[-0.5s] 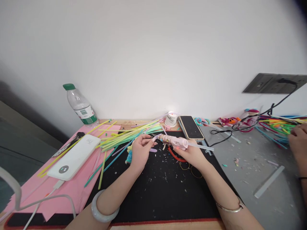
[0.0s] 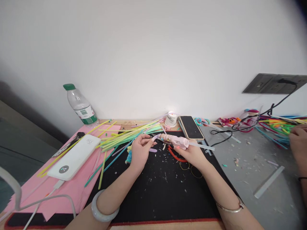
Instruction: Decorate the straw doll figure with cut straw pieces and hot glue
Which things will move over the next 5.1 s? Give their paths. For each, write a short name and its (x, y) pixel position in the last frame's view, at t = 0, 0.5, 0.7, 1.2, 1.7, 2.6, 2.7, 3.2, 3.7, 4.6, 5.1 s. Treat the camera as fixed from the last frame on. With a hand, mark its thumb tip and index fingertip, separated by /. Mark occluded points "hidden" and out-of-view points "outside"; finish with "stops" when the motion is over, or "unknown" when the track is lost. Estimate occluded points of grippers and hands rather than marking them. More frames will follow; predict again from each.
pink hot glue gun: (177, 141) (179, 140) (175, 142) (175, 142) (177, 140) (177, 140) (178, 139) (186, 133) (212, 127) (220, 144) (220, 144)
right hand: (174, 145)/(171, 143) (175, 144)/(173, 144) (173, 146)/(171, 145) (173, 146)/(169, 142) (175, 144)/(171, 141) (174, 145)/(172, 143) (175, 144)/(172, 142) (183, 138)/(181, 135) (212, 135)/(213, 129) (174, 141)/(171, 143) (155, 154)/(155, 155)

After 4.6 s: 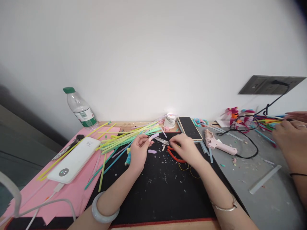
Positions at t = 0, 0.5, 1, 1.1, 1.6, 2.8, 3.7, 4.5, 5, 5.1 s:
short lavender straw piece: (154, 136) (154, 136) (156, 137) (156, 137) (157, 139) (158, 138) (157, 140) (159, 143) stops
short lavender straw piece: (152, 151) (151, 154) (166, 138) (168, 138) (167, 141) hidden (164, 141) stops
left hand: (151, 138)/(148, 137) (151, 138)/(148, 137) (153, 139)/(151, 138) (153, 139)/(151, 138) (155, 140)/(153, 139) (155, 140)/(153, 139) (156, 141)/(154, 139) stops
right hand: (173, 142)/(170, 144) (155, 155)/(154, 156) (167, 142)/(165, 136) (168, 141)/(166, 135) (167, 140)/(168, 140) (171, 139)/(175, 142) (168, 140)/(166, 139) (166, 142)/(166, 143) (167, 140)/(167, 138) (166, 140)/(165, 140)

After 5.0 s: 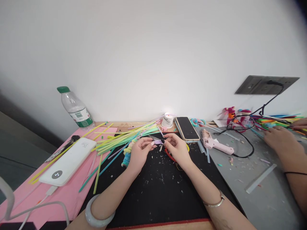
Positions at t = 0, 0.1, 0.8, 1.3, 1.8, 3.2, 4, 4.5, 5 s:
left hand: (155, 142)/(153, 141) (155, 142)/(154, 141) (158, 144)/(157, 142) (159, 146)/(158, 144) (158, 146)/(158, 144) (158, 144)/(157, 144) (158, 144)/(158, 142) (158, 145)/(159, 144) (160, 146)/(160, 145)
right hand: (164, 140)/(164, 138) (163, 140)/(163, 140) (164, 140)/(165, 143) (164, 141)/(165, 144) (163, 141)/(165, 144) (160, 144)/(162, 145) (162, 144)/(162, 142) stops

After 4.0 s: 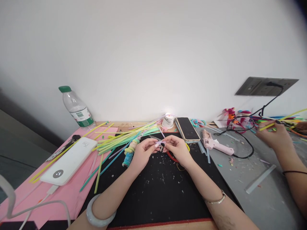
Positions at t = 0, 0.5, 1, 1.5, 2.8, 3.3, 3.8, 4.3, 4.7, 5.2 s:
left hand: (158, 144)/(159, 142) (159, 145)/(160, 144) (161, 146)/(161, 145) (160, 145)/(160, 144) (162, 147)/(164, 149) (162, 148)/(163, 153) (160, 143)/(162, 146) (159, 144)/(159, 144) stops
right hand: (163, 144)/(163, 143) (163, 144)/(162, 142) (162, 144)/(162, 142) (164, 140)/(164, 144) (163, 143)/(169, 151) (162, 144)/(166, 153) (162, 144)/(168, 151) (166, 139)/(167, 148) stops

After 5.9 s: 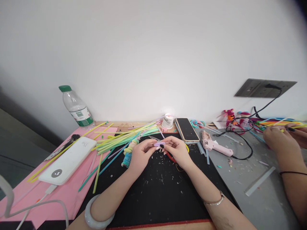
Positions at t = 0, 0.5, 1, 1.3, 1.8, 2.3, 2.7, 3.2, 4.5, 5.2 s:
left hand: (157, 147)/(157, 143) (158, 147)/(159, 145) (158, 146)/(159, 142) (157, 145)/(158, 145) (159, 146)/(161, 145) (160, 146)/(159, 143) (158, 144)/(159, 144) (159, 145)/(158, 154) (158, 147)/(153, 157) (158, 143)/(157, 147)
right hand: (162, 145)/(162, 143) (163, 144)/(162, 145) (164, 142)/(163, 143) (164, 142)/(163, 144) (163, 143)/(166, 147) (163, 142)/(165, 146) (163, 143)/(166, 152) (161, 145)/(164, 153) (161, 147)/(165, 156) (163, 142)/(164, 150)

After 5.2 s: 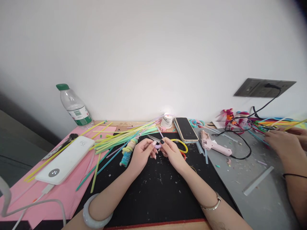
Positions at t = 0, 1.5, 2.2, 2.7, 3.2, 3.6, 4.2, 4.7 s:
left hand: (156, 142)/(156, 147) (155, 144)/(152, 152) (156, 146)/(151, 156) (156, 149)/(150, 157) (155, 148)/(151, 157) (154, 150)/(150, 158) (154, 144)/(156, 145) (159, 146)/(158, 147)
right hand: (161, 142)/(163, 149) (157, 148)/(161, 154) (161, 146)/(165, 154) (160, 147)/(163, 156) (161, 147)/(163, 155) (160, 148)/(162, 155) (164, 144)/(167, 153) (161, 143)/(165, 153)

